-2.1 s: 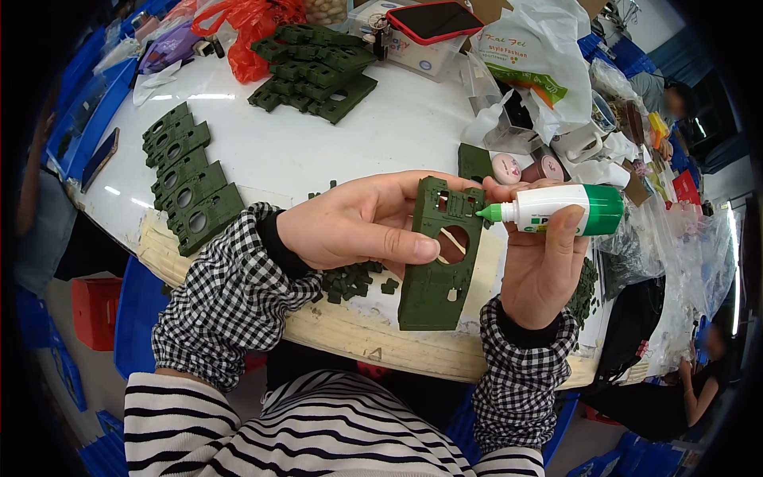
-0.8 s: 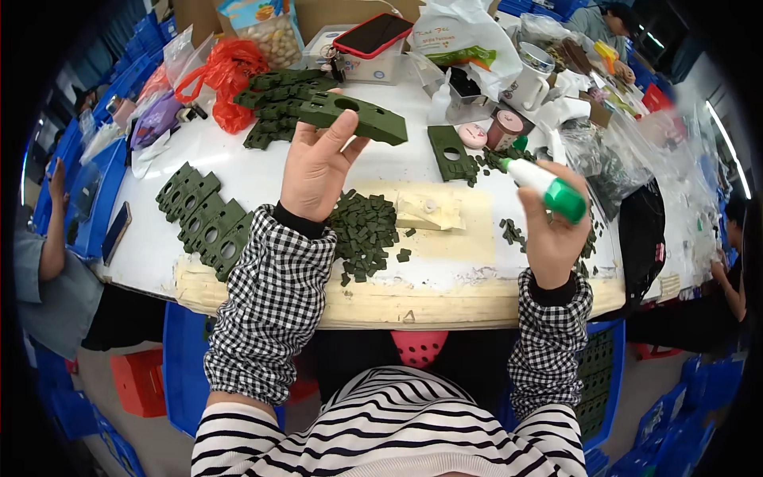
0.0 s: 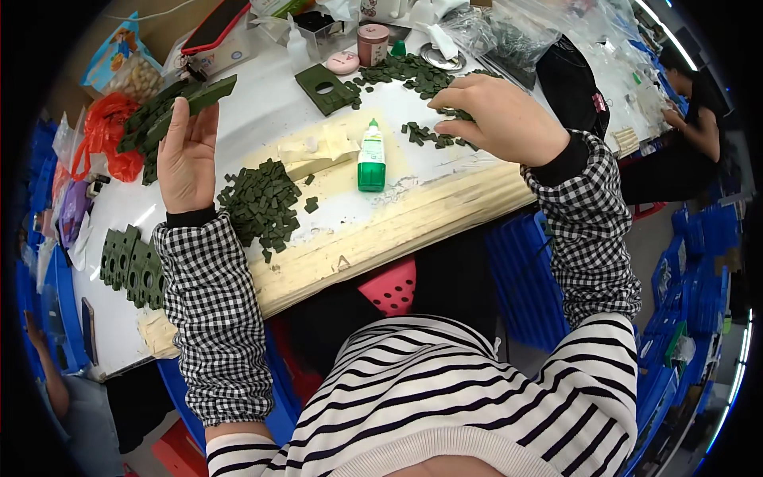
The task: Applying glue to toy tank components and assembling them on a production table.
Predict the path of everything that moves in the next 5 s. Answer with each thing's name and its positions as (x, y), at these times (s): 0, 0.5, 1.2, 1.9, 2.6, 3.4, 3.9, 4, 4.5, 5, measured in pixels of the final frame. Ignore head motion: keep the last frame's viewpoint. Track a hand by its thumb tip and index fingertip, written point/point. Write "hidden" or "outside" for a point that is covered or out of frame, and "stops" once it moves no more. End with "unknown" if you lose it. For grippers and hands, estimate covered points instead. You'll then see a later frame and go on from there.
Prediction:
green toy tank hull: (194, 104) (197, 105) (201, 108) (221, 106) (258, 110) (261, 122) (272, 126) (275, 127) (283, 131) (281, 134)
small green plastic hatch: hidden hidden hidden hidden (347, 48) (315, 83) (312, 89) (312, 91) (306, 100) (306, 101)
left hand: (176, 106)/(187, 98) (174, 109)/(189, 97) (181, 112)/(195, 98) (203, 111)/(208, 89) (258, 124)/(246, 84) (283, 146)/(239, 109) (299, 152)/(251, 110) (304, 155)/(253, 111) (313, 162)/(262, 114) (311, 161)/(262, 114)
right hand: (443, 124)/(436, 103) (433, 145)/(424, 132) (422, 90)/(422, 90) (404, 92)/(402, 85) (363, 44)/(352, 35) (324, 79)/(319, 78) (315, 97)/(315, 94) (315, 99)/(315, 96) (313, 105)/(316, 103) (313, 104)/(318, 102)

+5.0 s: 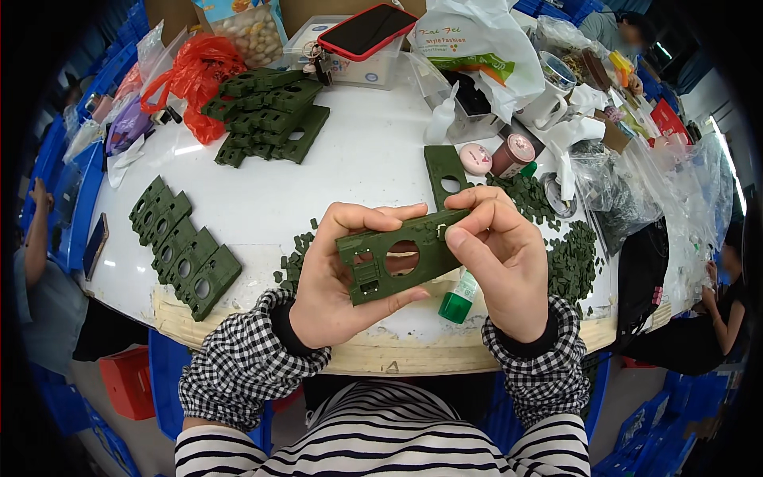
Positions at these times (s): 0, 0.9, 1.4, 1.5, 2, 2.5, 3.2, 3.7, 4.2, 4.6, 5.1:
green toy tank hull: (405, 254) (405, 256) (404, 258) (402, 256) (403, 255) (340, 176) (321, 159) (366, 191) (404, 265) (413, 279) (413, 279)
small green plastic plate: hidden hidden hidden hidden hidden hidden (384, 303) (439, 228) (458, 222) (412, 259) (410, 255)
right hand: (450, 240)/(454, 239) (452, 240)/(454, 241) (449, 241)/(457, 243) (449, 240)/(457, 242) (450, 238)/(462, 240) (466, 230)/(477, 225) (403, 323)/(398, 313) (448, 242)/(451, 226) (468, 230)/(462, 217) (425, 269)/(432, 254) (429, 259)/(427, 244)

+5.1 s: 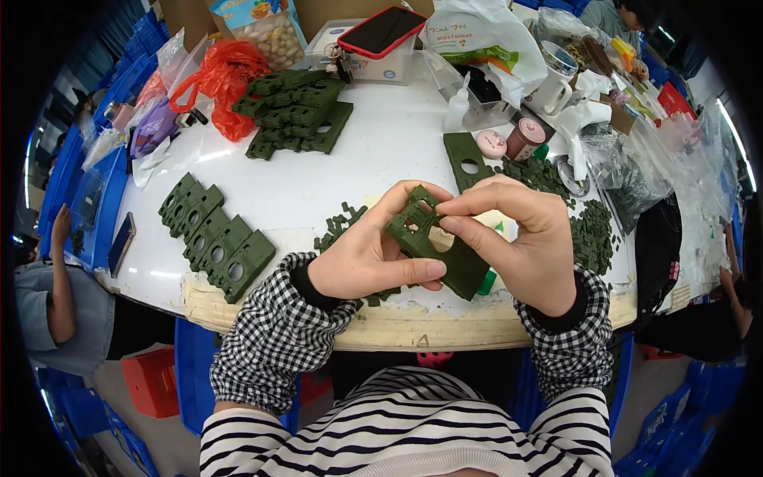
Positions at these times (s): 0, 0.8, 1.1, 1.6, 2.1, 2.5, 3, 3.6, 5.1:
green toy tank hull: (440, 244) (436, 257) (437, 260) (437, 259) (437, 259) (442, 267) (436, 272) (431, 275) (389, 233)
small green plastic plate: (436, 219) (427, 241) (426, 244) (421, 242) (421, 243) hidden hidden hidden hidden
left hand: (442, 269)/(447, 193) (449, 285)/(457, 215) (445, 292)/(457, 214) (447, 289)/(457, 218) (448, 288)/(459, 218) (443, 301)/(461, 217) (431, 306)/(456, 214) (423, 305)/(452, 215) (411, 211)/(423, 150)
right hand: (454, 223)/(451, 209) (444, 247)/(452, 239) (439, 254)/(447, 245) (438, 250)/(447, 243) (439, 250)/(451, 240) (482, 193)/(467, 207) (596, 140)/(475, 120) (570, 139)/(488, 136) (429, 258)/(440, 183)

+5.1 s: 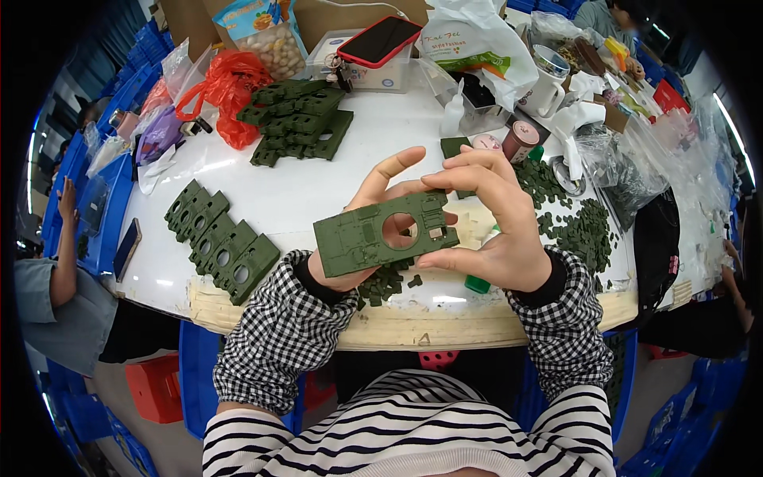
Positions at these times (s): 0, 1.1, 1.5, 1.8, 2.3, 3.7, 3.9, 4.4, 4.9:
green toy tank hull: (386, 233) (377, 189) (376, 187) (374, 187) (363, 190) hidden (377, 189) (394, 197) (397, 187)
small green plastic piece: hidden hidden hidden hidden hidden (532, 259) (533, 256) (538, 238) (458, 195)
left hand: (406, 210)/(419, 154) (391, 215)/(396, 155) (383, 209)/(396, 156) (381, 207)/(395, 157) (365, 208)/(381, 159) unknown
right hand: (425, 256)/(433, 183) (482, 211)/(508, 149) (582, 236)/(584, 232) (569, 232)/(572, 230) (565, 226)/(569, 223) (541, 262)/(543, 259) (543, 259)/(548, 256) (545, 243)/(548, 243) (472, 196)/(470, 181)

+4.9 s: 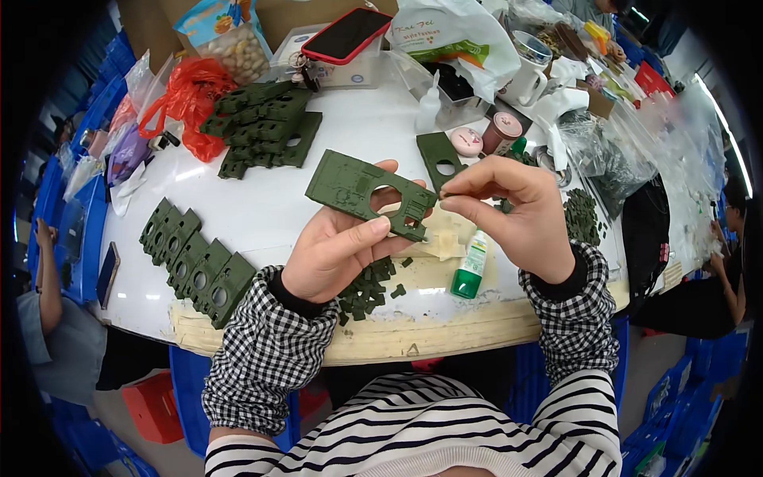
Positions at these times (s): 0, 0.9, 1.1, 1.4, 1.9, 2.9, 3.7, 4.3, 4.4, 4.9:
green toy tank hull: (372, 194) (379, 201) (380, 201) (380, 202) (379, 201) (365, 190) (400, 222) (422, 186) (409, 177) (345, 170)
small green plastic piece: (440, 199) (424, 235) (425, 236) (424, 236) (421, 235) hidden hidden hidden hidden hidden
left hand: (387, 213)/(394, 163) (397, 227)/(401, 177) (398, 230)/(402, 179) (399, 232)/(402, 180) (399, 233)/(400, 181) (392, 222)/(390, 157) (383, 211)/(432, 212) (414, 239)/(392, 163) (400, 221)/(373, 155) (348, 192)/(322, 157)
right hand: (455, 200)/(452, 183) (436, 241)/(443, 232) (438, 242)/(443, 235) (438, 240)/(445, 234) (437, 238)/(448, 232) (430, 240)/(432, 216) (473, 180)/(450, 160) (461, 170)/(456, 149) (465, 165)/(455, 144) (460, 184)/(451, 174)

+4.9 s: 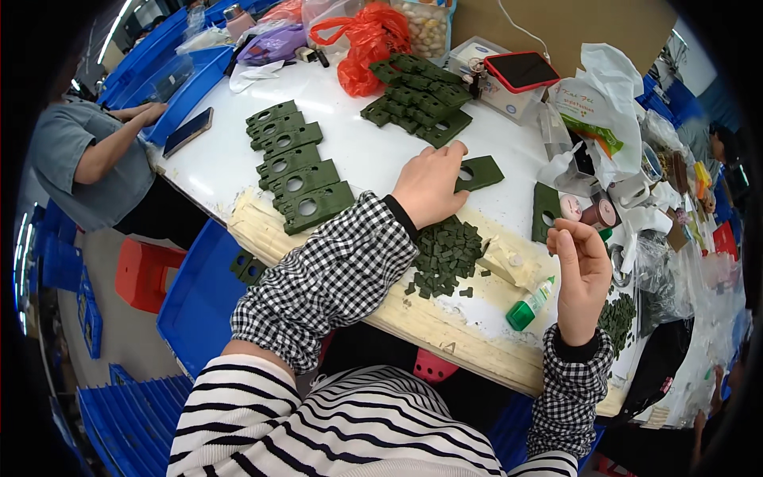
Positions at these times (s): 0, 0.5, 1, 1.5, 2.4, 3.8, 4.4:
green toy tank hull: (315, 206) (322, 202) (383, 173) (504, 184) (521, 216) (524, 254) (524, 254)
small green plastic hatch: hidden hidden hidden hidden (580, 232) (556, 249) (554, 245)
left hand: (464, 193)/(461, 153) (319, 215)/(311, 196) (373, 208)/(376, 168) (493, 203)/(510, 161) (500, 237)/(527, 192) (503, 270)/(546, 230) (504, 270)/(546, 230)
right hand: (563, 236)/(558, 225) (577, 236)/(573, 227) (591, 251)/(595, 249) (570, 257)/(573, 252) (588, 241)/(585, 225) (559, 258)/(562, 256) (559, 254)/(560, 253)

